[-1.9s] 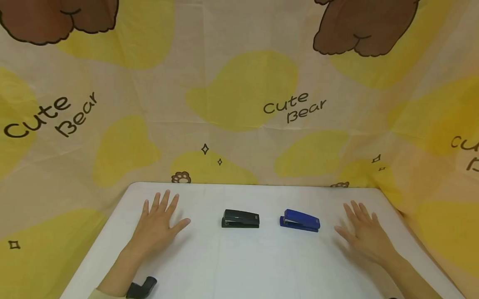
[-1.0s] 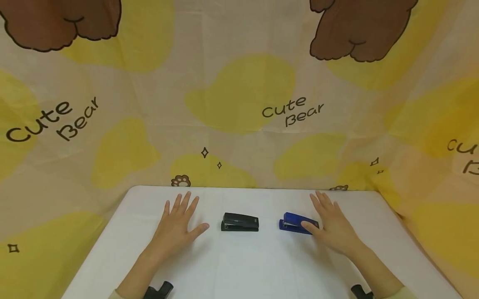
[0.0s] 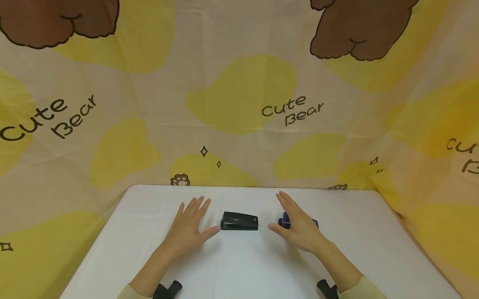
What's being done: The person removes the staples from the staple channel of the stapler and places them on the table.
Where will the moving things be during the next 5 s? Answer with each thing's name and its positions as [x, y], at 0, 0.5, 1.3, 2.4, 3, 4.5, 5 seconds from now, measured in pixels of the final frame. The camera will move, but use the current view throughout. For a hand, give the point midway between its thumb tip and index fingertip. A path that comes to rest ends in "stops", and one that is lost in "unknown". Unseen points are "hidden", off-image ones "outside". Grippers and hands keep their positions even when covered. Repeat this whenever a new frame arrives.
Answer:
black stapler: [239, 221] [239, 221] [239, 221] [240, 225] [241, 234] [248, 257] [252, 262]
left hand: [212, 214] [219, 217] [223, 218] [224, 223] [225, 232] [232, 258] [234, 263]
right hand: [270, 210] [258, 213] [250, 222] [253, 227] [255, 236] [265, 262] [268, 267]

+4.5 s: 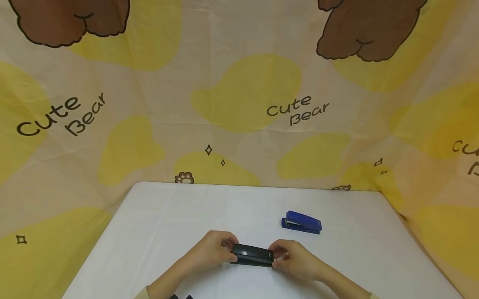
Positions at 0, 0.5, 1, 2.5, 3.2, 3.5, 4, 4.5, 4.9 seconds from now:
left hand: [236, 255] [238, 260] [239, 261] [232, 265] stops
right hand: [268, 261] [271, 265] [273, 266] [248, 259] [245, 260] [245, 260] [248, 257] [252, 255] [257, 254]

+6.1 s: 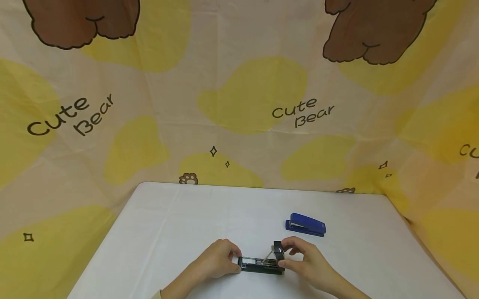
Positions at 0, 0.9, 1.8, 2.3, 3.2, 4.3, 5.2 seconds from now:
black stapler: [266, 262] [269, 264] [275, 265] [279, 265] [281, 265] [281, 265] [266, 265]
right hand: [276, 255] [282, 256] [294, 259] [300, 261] [303, 269] [290, 250] [266, 267]

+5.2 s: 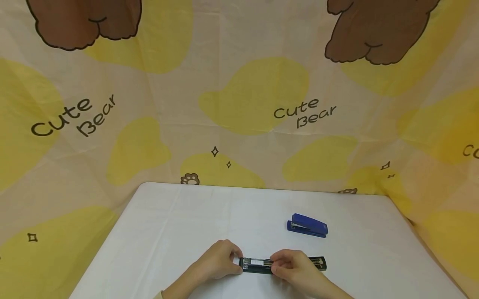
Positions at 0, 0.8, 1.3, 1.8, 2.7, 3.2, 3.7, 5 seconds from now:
black stapler: [268, 266] [258, 266] [255, 267] [254, 266] [294, 264] [292, 263] [292, 264] [283, 265]
strip of silver staples: [257, 262] [257, 262] [253, 261] [251, 262] [249, 261] [248, 261] [248, 261] [301, 236]
right hand: [268, 268] [259, 271] [257, 267] [255, 266] [251, 264] [247, 263] [247, 262] [305, 237]

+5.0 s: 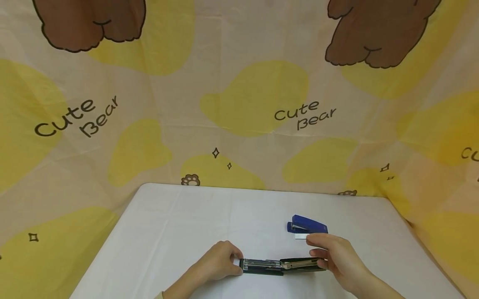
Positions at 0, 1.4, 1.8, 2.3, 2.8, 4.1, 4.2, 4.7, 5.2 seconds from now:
black stapler: [283, 266] [283, 265] [283, 266] [283, 266] [283, 266] [269, 258] [267, 256] [257, 248] [248, 240]
strip of silver staples: [302, 237] [336, 262] stops
left hand: [239, 269] [239, 269] [239, 269] [239, 269] [240, 269] [229, 258] [227, 256] [217, 248] [209, 241]
right hand: [305, 237] [340, 266] [343, 270] [344, 258] [324, 261] [305, 260] [302, 259] [290, 250] [278, 239]

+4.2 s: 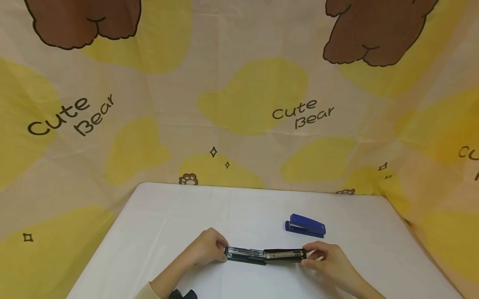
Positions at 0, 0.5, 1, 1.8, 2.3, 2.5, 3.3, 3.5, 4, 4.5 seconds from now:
black stapler: [265, 256] [255, 247] [246, 240] [232, 228] [225, 223] [222, 222] stops
left hand: [224, 255] [215, 247] [206, 240] [195, 228] [188, 224] [185, 223] [182, 220] [186, 212] [210, 202] [240, 201]
right hand: [300, 259] [288, 250] [275, 239] [259, 225] [250, 219] [247, 218] [251, 217] [259, 216] [289, 218] [316, 222]

